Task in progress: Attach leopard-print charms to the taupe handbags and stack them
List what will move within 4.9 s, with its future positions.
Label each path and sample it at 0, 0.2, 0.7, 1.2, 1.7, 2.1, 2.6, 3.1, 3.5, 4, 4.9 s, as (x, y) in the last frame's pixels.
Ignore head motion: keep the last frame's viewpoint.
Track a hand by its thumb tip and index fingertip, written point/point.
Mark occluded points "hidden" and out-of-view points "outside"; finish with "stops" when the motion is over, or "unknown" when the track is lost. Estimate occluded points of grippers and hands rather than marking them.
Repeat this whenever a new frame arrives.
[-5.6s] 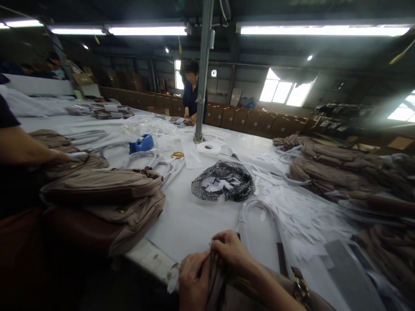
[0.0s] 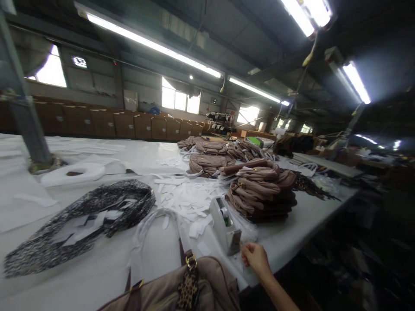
piece of clear tape: (241, 245) (234, 246) outside outside outside outside outside hidden hidden hidden hidden
right hand: (242, 244)/(244, 253) (231, 252)/(232, 256) outside outside outside outside outside outside outside outside outside

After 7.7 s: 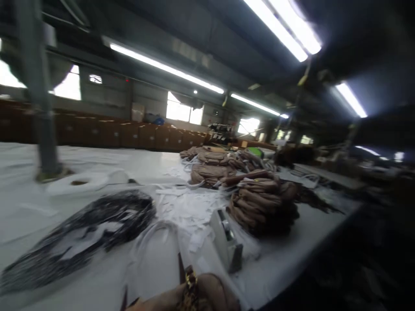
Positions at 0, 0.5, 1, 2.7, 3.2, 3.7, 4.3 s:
taupe handbag with wrapped handles: (188, 296) outside outside hidden hidden outside outside

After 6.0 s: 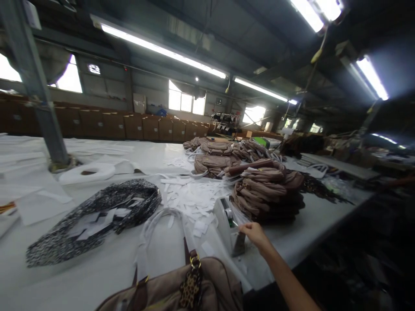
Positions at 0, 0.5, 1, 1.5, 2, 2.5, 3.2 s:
small white paper slip: hidden hidden (121, 308) outside outside outside outside
piece of clear tape: (237, 225) (243, 239) (231, 254) outside outside outside outside
right hand: (238, 225)/(238, 232) (245, 236)/(244, 243) (228, 257)/(228, 264) outside outside outside outside

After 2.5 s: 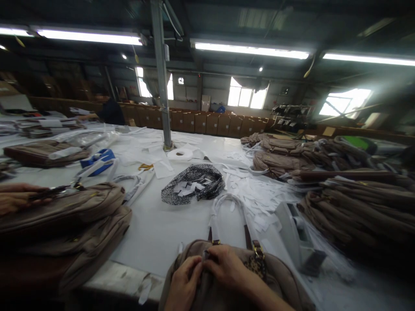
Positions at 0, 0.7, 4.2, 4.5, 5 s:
taupe handbag with wrapped handles: (233, 280) (233, 283) (228, 288) stops
leopard-print charm: (257, 268) (257, 268) (255, 272) (253, 269) (262, 282)
left hand: (203, 263)/(206, 262) (201, 267)/(203, 267) (250, 294)/(255, 301) (238, 249)/(236, 258) (262, 256)/(260, 270)
right hand: (207, 262)/(208, 271) (207, 266)/(200, 253) (273, 289)/(266, 280) (272, 267)/(263, 262) (262, 262)/(257, 265)

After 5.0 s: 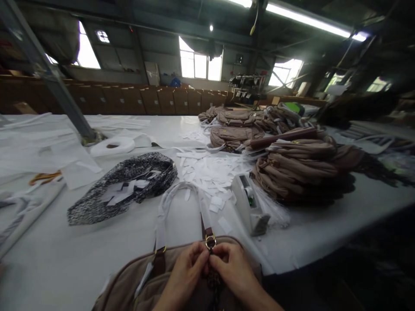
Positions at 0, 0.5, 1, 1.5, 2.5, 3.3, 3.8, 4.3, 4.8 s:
leopard-print charm: (213, 272) (212, 267) (212, 274) (214, 275) (219, 271) (212, 272) (207, 272) (205, 271) (209, 267)
right hand: (211, 254)/(206, 258) (217, 259)/(211, 259) (218, 265)/(212, 258) (218, 265)/(212, 261) (222, 253)/(216, 255) (217, 271)/(216, 261) (218, 261)/(214, 260) (222, 254)/(215, 254) (221, 253)/(216, 259)

